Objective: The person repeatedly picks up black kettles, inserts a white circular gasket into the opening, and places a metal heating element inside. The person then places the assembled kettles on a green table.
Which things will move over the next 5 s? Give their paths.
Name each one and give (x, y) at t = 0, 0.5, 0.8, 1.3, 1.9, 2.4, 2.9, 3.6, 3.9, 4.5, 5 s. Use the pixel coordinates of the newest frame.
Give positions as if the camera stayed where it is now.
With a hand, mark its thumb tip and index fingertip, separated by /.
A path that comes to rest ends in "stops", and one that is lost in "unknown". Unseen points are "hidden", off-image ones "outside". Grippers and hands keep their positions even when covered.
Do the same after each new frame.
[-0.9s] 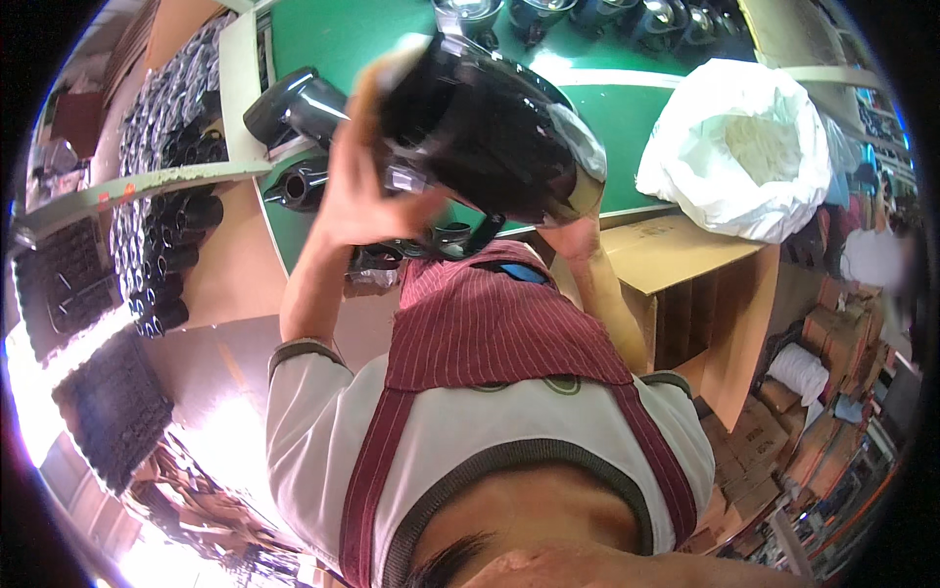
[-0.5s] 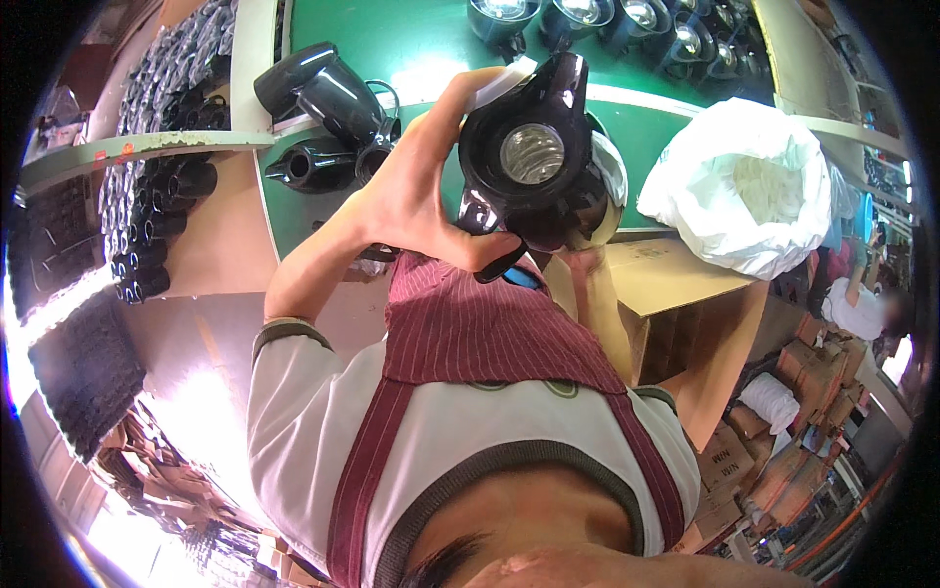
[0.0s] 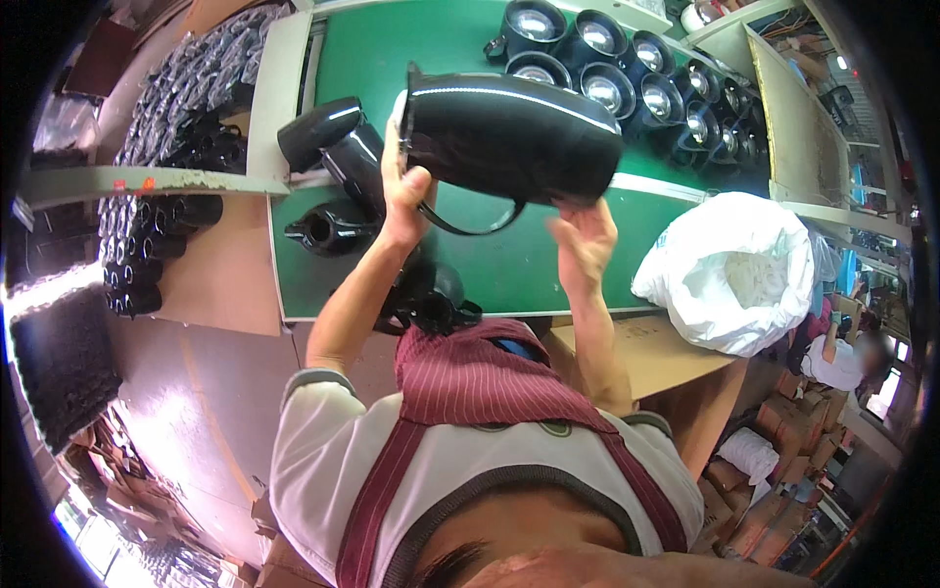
black kettle: (507, 140) (465, 15) (473, 22) stops
black kettle: (357, 165) (357, 165) (357, 165) (357, 165) (357, 165) (357, 165) (357, 165) (374, 159) (439, 138) (556, 247) (571, 255)
white ring gasket: (398, 118) (375, 166) (420, 179) (514, 236) (570, 312) (647, 353) (590, 301) (520, 178) (555, 180) (540, 224) hidden
silver glass liner: hidden hidden hidden hidden hidden (731, 474) (675, 427) (552, 218) (591, 219) (549, 245) (568, 267)
left hand: (419, 172)/(417, 97) (369, 167)/(385, 163) (416, 178)/(424, 174) (525, 219)/(519, 231) (582, 309)/(579, 297) (654, 349)/(659, 335) (582, 336)/(577, 277) (395, 151)/(322, 167) (439, 176)/(427, 90) (603, 304)/(647, 272) (575, 303)/(637, 281)
right hand: (563, 211)/(570, 171) (459, 36)/(459, 27) (448, 59)/(455, 40) (693, 404)/(688, 406) (573, 353)/(578, 345) (667, 437)/(701, 396) (619, 386)/(683, 325) (609, 221)/(561, 197) (641, 229)/(595, 199) (635, 259)/(601, 222) (645, 249)/(622, 216)

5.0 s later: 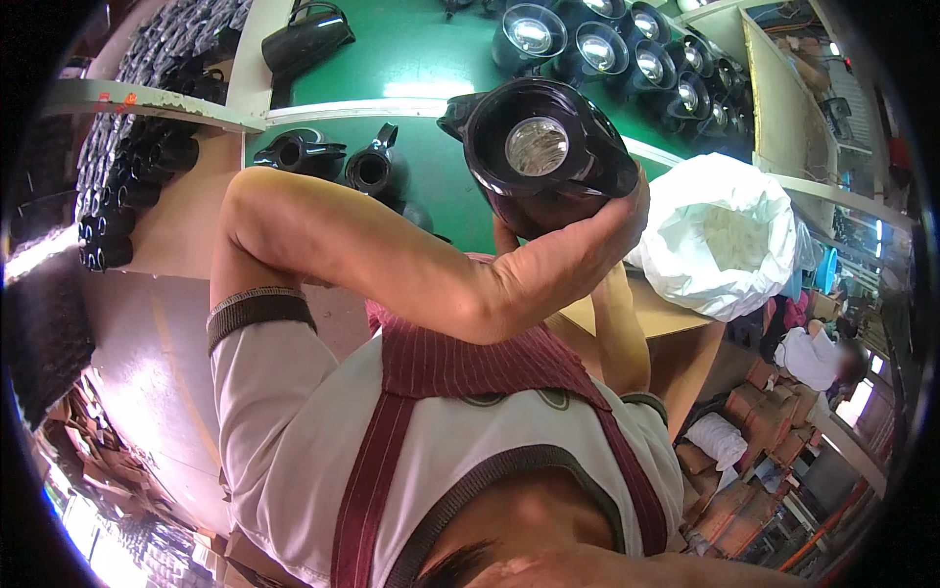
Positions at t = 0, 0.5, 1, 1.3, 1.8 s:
black kettle: (540, 156) (509, 80) (464, 13) (452, 14) (525, 50)
silver glass liner: (536, 148) (490, 48) (466, 6) (453, 8) (525, 38)
left hand: (545, 212)/(612, 195) (523, 133)/(564, 65) (468, 43)/(431, 3) (462, 56)/(416, 6) (564, 178)/(576, 155)
right hand: (621, 182)/(598, 151) (582, 136)/(586, 120) (457, 45)/(457, 37) (485, 114)/(491, 81) (679, 343)/(690, 341)

